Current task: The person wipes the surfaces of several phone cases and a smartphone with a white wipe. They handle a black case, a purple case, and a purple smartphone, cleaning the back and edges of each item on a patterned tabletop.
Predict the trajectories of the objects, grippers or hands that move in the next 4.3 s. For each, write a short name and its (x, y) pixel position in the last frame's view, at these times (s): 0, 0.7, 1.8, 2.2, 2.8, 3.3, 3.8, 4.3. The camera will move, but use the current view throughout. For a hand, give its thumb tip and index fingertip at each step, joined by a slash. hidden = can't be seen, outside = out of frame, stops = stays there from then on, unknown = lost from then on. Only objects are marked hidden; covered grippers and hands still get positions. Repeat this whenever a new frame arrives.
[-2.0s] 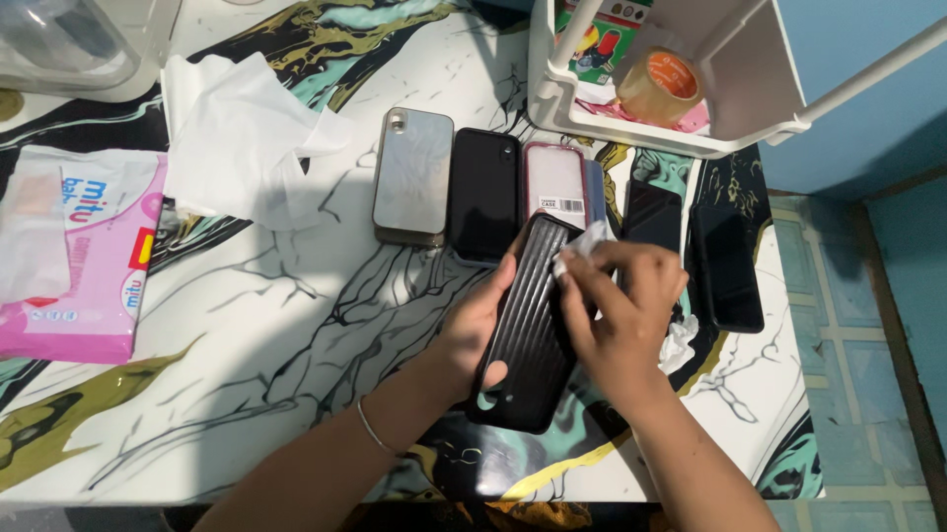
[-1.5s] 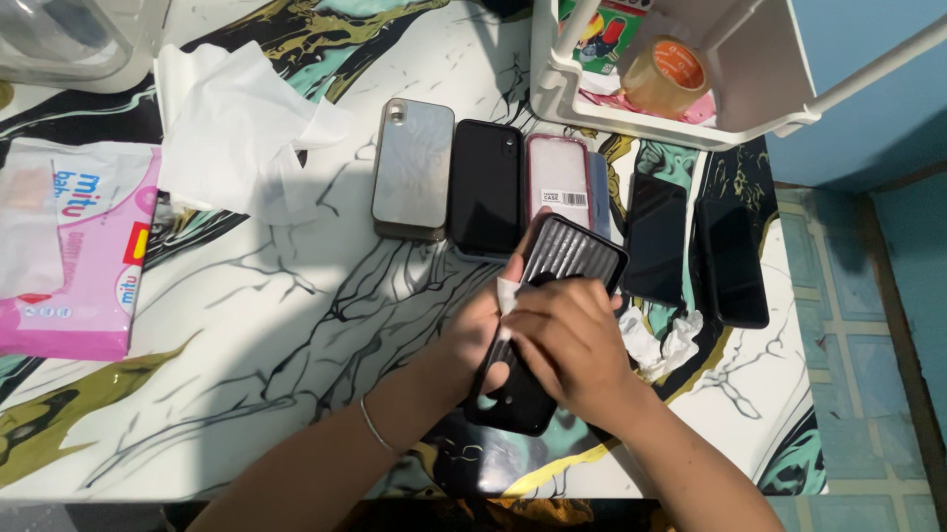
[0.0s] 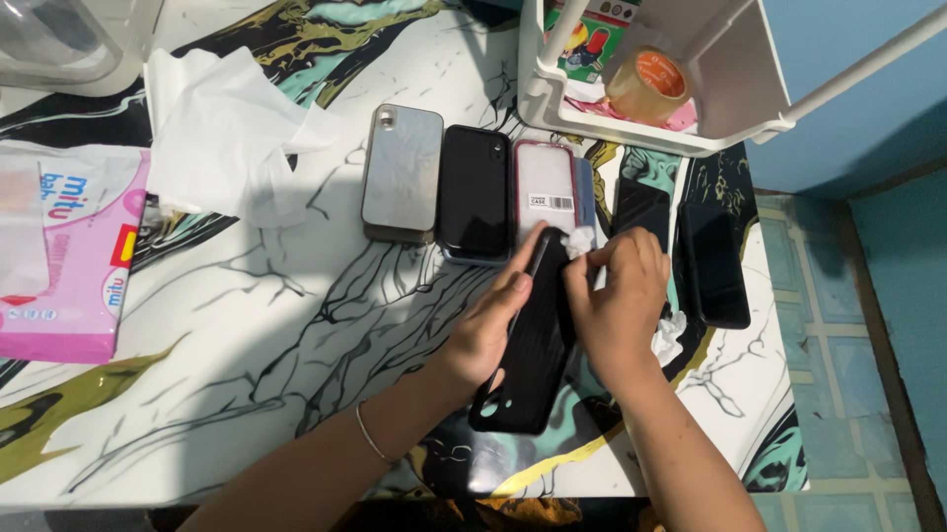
black phone case with ribbed interior: (539, 331) (530, 321) (537, 326) (481, 255) (503, 262) (523, 303) (479, 262) (449, 254)
small crumpled white wipe: (580, 242) (577, 235) (582, 279) (506, 279) (503, 275) (558, 225) (504, 285) (485, 322)
left hand: (523, 270)/(550, 227) (525, 276)/(556, 253) (545, 309)/(561, 244) (431, 230)/(507, 217) (467, 242)/(526, 230) (512, 266)/(536, 227) (437, 232)/(504, 215) (400, 232)/(472, 188)
right hand: (581, 256)/(599, 264) (567, 252)/(575, 240) (569, 265)/(580, 263) (500, 308)/(505, 294) (501, 316)/(491, 292) (556, 261)/(557, 241) (512, 312)/(507, 292) (490, 335)/(486, 327)

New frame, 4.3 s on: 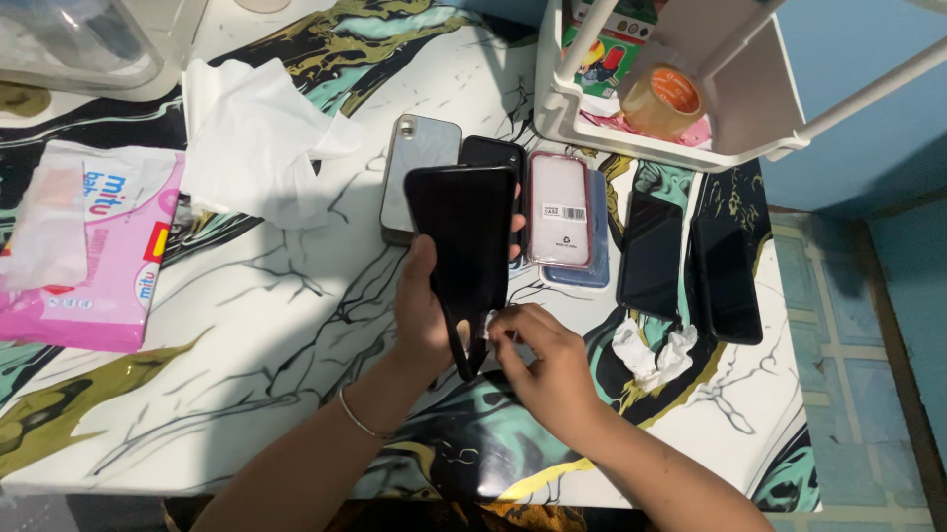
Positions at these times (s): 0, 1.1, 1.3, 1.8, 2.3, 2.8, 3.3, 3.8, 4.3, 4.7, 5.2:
black phone case with ribbed interior: (465, 259) (476, 262) (499, 268) (512, 270) (489, 260) (484, 254) (497, 264) (487, 255) (525, 297) (537, 327) (546, 351)
small crumpled white wipe: (496, 327) (496, 366) (502, 350) (504, 344) (485, 355) (486, 354) (482, 366) (490, 341) (544, 305) (585, 266) (607, 277)
left hand: (419, 236)/(488, 197) (422, 253)/(497, 196) (454, 252)/(518, 212) (466, 248)/(537, 231) (444, 221)/(519, 216) (437, 219)/(515, 207) (453, 221)/(523, 218) (449, 210)/(509, 214) (505, 260)/(538, 230) (534, 278)/(569, 264) (558, 303)/(589, 293)
right hand: (500, 340)/(497, 331) (495, 373)/(503, 304) (505, 369)/(533, 302) (515, 343)/(529, 293) (488, 358)/(482, 339) (478, 364)/(480, 348) (492, 378)/(479, 363) (507, 353)/(506, 337) (539, 299)/(557, 296) (587, 272)/(601, 270) (605, 277)/(623, 281)

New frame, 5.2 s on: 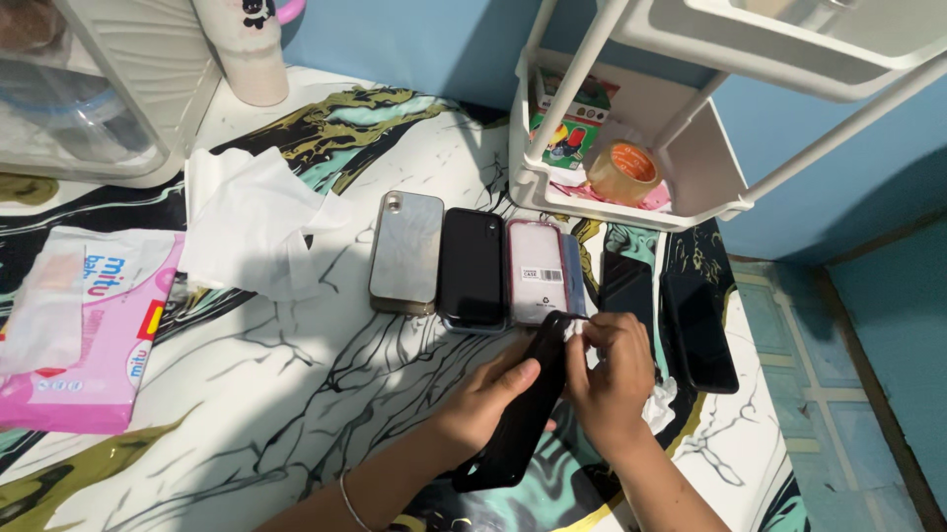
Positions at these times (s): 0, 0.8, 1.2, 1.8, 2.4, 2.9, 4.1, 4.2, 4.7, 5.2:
black phone case with ribbed interior: (527, 405) (526, 422) (520, 428) (508, 419) (479, 358) (490, 316) (491, 317) (501, 333) (518, 360) (520, 363)
small crumpled white wipe: (577, 331) (564, 359) (547, 379) (526, 378) (476, 422) (499, 413) (459, 428) (512, 344) (531, 332) (482, 379)
left hand: (533, 358)/(563, 347) (538, 367)/(557, 330) (523, 361)/(564, 348) (521, 337)/(539, 299) (462, 288)/(465, 275) (467, 300)/(494, 285) (435, 284)/(510, 278) (452, 277)/(526, 293) (478, 300)/(550, 314) (472, 313)/(545, 332)
right hand: (576, 331)/(591, 333) (571, 362)/(577, 348) (562, 384)/(556, 374) (543, 398)/(535, 384) (497, 466)/(471, 460) (501, 406)/(500, 395) (487, 427)/(480, 419) (512, 370)/(512, 371) (535, 359)/(532, 352) (506, 401)/(488, 376)

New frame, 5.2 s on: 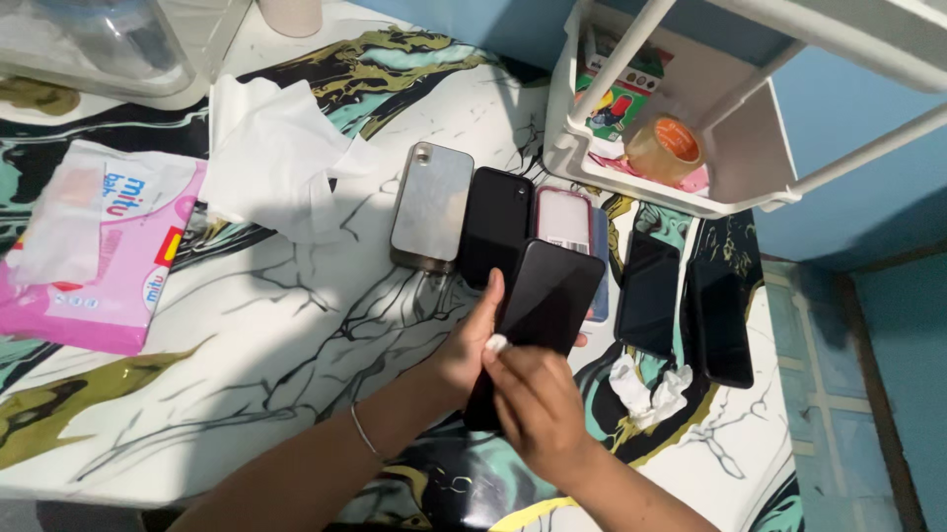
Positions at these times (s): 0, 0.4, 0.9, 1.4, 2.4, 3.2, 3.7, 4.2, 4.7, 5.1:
black phone case with ribbed interior: (536, 332) (540, 341) (543, 372) (531, 336) (485, 290) (484, 282) (482, 275) (498, 277) (523, 308) (497, 276)
small crumpled white wipe: (497, 344) (507, 338) (584, 279) (528, 307) (473, 356) (492, 355) (518, 334) (541, 333) (561, 293) (569, 310)
left hand: (494, 276)/(565, 306) (513, 291)/(575, 332) (531, 319)/(568, 363) (508, 268)/(556, 303) (438, 229)/(515, 253) (424, 221)/(510, 230) (444, 210)/(529, 231) (464, 231)/(521, 263) (510, 264)/(525, 265) (471, 248)/(481, 236)
right hand: (518, 369)/(506, 342) (525, 354)/(518, 333) (579, 316)/(573, 290) (540, 346)/(531, 320) (478, 376)/(479, 362) (490, 382)/(502, 385) (526, 367)/(525, 354) (556, 360)/(555, 353) (564, 318)/(567, 313) (563, 341)/(567, 337)

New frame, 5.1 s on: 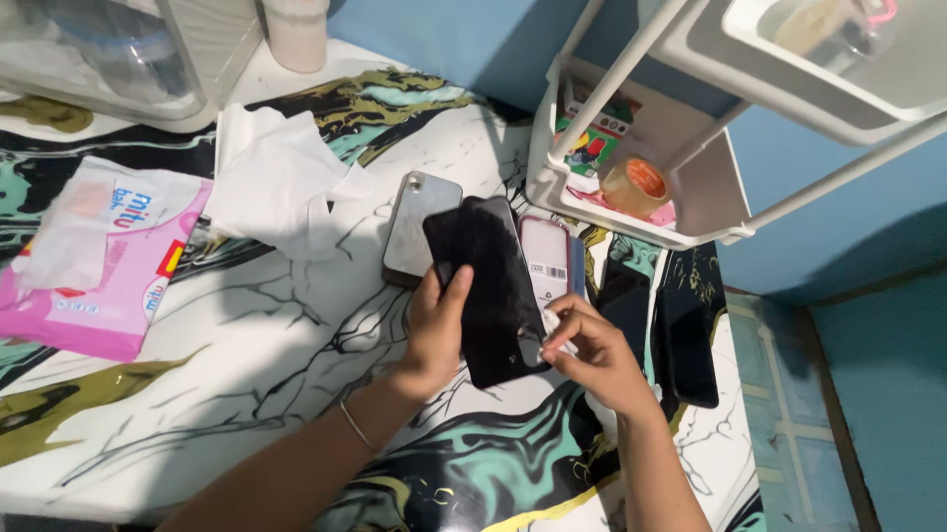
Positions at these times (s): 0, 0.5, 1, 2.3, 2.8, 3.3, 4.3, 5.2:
black phone case with ribbed interior: (488, 296) (517, 386) (512, 407) (506, 334) (443, 284) (450, 290) (497, 357) (522, 362)
small crumpled white wipe: (555, 328) (563, 328) (580, 326) (597, 326) (510, 349) (524, 349) (558, 296) (567, 371)
left hand: (465, 270)/(474, 259) (509, 373)/(518, 353) (512, 383)/(526, 344) (427, 295)/(493, 303) (373, 278)/(470, 260) (394, 272)/(485, 266) (463, 314)/(522, 350) (526, 420)/(543, 348)
right hand: (549, 357)/(553, 353) (556, 328)/(569, 325) (573, 330)/(587, 324) (590, 321)/(608, 321) (512, 342)/(529, 350) (517, 354)/(530, 339) (556, 326)/(554, 305) (578, 407)/(575, 393)

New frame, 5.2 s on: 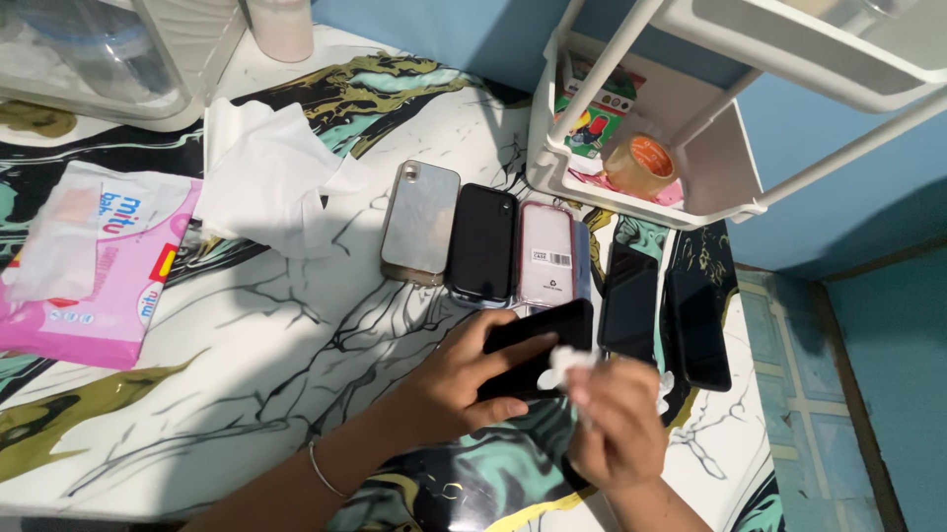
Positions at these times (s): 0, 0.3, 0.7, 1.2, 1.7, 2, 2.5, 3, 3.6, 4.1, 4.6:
black phone case with ribbed interior: (525, 355) (523, 351) (526, 360) (533, 355) (476, 312) (437, 282) (425, 288) (424, 288) (490, 274) (480, 267) (495, 335)
small crumpled white wipe: (571, 364) (568, 380) (586, 352) (570, 333) (522, 335) (503, 356) (508, 355) (500, 360) (495, 350) (476, 364) (526, 376)
left hand: (530, 414)/(546, 339) (518, 407)/(539, 339) (520, 417)/(545, 350) (500, 392)/(540, 347) (463, 324)/(474, 309) (380, 269)/(447, 271) (367, 278)/(436, 278) (364, 279)/(430, 275) (456, 307)/(475, 286) (470, 321)/(461, 276) (492, 339)/(508, 346)
right hand: (585, 400)/(580, 387) (579, 392)/(577, 388) (600, 359)/(596, 336) (585, 330)/(565, 318) (519, 340)/(520, 304) (501, 355)/(499, 323) (502, 355)/(504, 352) (493, 360)/(490, 369) (500, 348)/(487, 358) (478, 377)/(494, 374) (531, 380)/(529, 390)

